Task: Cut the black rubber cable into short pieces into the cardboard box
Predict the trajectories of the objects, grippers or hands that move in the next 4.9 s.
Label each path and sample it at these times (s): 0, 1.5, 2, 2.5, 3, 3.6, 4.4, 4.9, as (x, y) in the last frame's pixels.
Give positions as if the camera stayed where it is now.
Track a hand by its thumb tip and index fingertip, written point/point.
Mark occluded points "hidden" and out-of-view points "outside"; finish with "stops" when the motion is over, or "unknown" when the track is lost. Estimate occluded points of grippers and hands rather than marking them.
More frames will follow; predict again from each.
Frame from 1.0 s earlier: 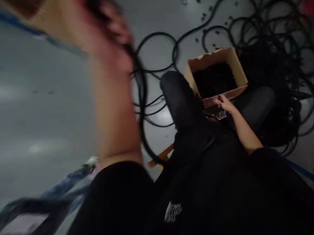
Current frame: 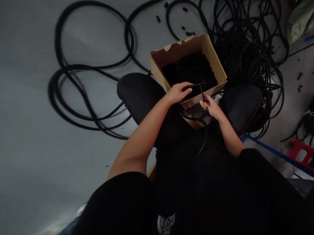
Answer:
long black rubber cable: (193, 86) (195, 92) (196, 93) (193, 86) (195, 94) (194, 93) (193, 96) (193, 92)
left hand: (193, 89)/(193, 87) (194, 95)/(196, 93) (193, 98)/(198, 94) (192, 91)/(192, 89) (198, 97)/(194, 95) (197, 96)/(193, 95) (195, 100)/(194, 98) (192, 97)/(193, 92)

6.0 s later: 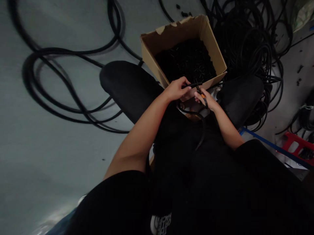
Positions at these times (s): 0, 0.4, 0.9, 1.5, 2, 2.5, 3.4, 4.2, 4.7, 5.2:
left hand: (194, 89)/(189, 87) (192, 91)/(189, 88) (193, 90)/(188, 87) (191, 91)/(189, 87) (190, 87)/(187, 83) (194, 92)/(191, 86) (189, 93)/(187, 89) (189, 91)/(188, 90) (186, 87)/(184, 84) (189, 90)/(187, 86)

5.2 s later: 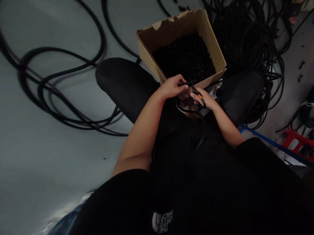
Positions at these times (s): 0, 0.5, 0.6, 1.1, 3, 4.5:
left hand: (188, 88)/(186, 83) (187, 88)/(186, 84) (186, 88)/(186, 84) (188, 91)/(187, 89) (189, 90)/(187, 83) (182, 88)/(183, 83)

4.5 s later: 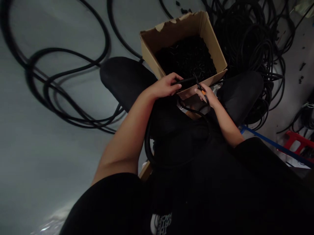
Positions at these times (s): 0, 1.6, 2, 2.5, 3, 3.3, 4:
long black rubber cable: (184, 81) (189, 87) (187, 82) (187, 81) (188, 85) (188, 87) (186, 84)
left hand: (183, 88)/(184, 83) (184, 90)/(189, 88) (183, 86)/(186, 81) (186, 86)/(187, 83) (186, 90)/(188, 86) (186, 91)/(189, 87) (184, 88)/(186, 83)
right hand: (189, 87)/(197, 91) (191, 95)/(198, 94) (189, 90)/(199, 93) (187, 90)/(191, 91) (187, 90)/(192, 91) (186, 91)/(191, 92) (188, 92)/(194, 94)

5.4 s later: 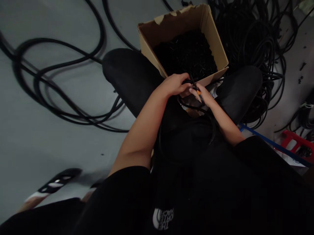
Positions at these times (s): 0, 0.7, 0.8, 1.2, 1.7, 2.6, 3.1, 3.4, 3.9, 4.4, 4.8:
long black rubber cable: (189, 81) (187, 80) (188, 80) (187, 80) (184, 78) (177, 72) (179, 73) (180, 80) (183, 82) (184, 84) (188, 88)
orange-handled scissors: (197, 90) (197, 91) (197, 91) (197, 91) (198, 90) (195, 88) (196, 89) (194, 90) (195, 92) (195, 94) (194, 96)
left hand: (189, 86)/(191, 82) (188, 85)/(189, 83) (187, 85)/(188, 83) (188, 85)/(188, 82) (186, 84)/(185, 83) (185, 75)/(178, 78) (184, 78)/(179, 81) (187, 82)/(179, 87) (187, 85)/(183, 87) (189, 87)/(184, 91) (195, 92)/(186, 97)
right hand: (185, 88)/(190, 90) (187, 91)/(193, 92) (186, 91)/(193, 92) (185, 91)/(193, 93) (191, 93)/(193, 86) (187, 91)/(193, 85) (186, 88)/(194, 90) (184, 91)/(193, 91) (182, 90)/(193, 94) (182, 94)/(195, 99) (185, 99)/(194, 98)

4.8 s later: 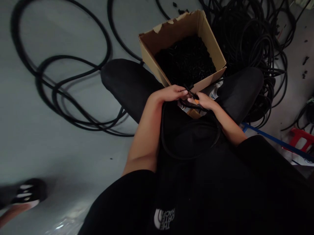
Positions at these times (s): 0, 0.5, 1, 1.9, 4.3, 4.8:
long black rubber cable: (186, 90) (185, 86) (188, 88) (181, 79) (187, 84) (189, 86)
left hand: (193, 93)/(185, 98) (191, 88)/(182, 91) (191, 91)/(185, 93) (186, 81)/(180, 81) (191, 85)/(184, 86) (191, 88)/(186, 88)
right hand: (184, 101)/(193, 100) (189, 96)/(195, 97) (186, 98)/(193, 96) unknown

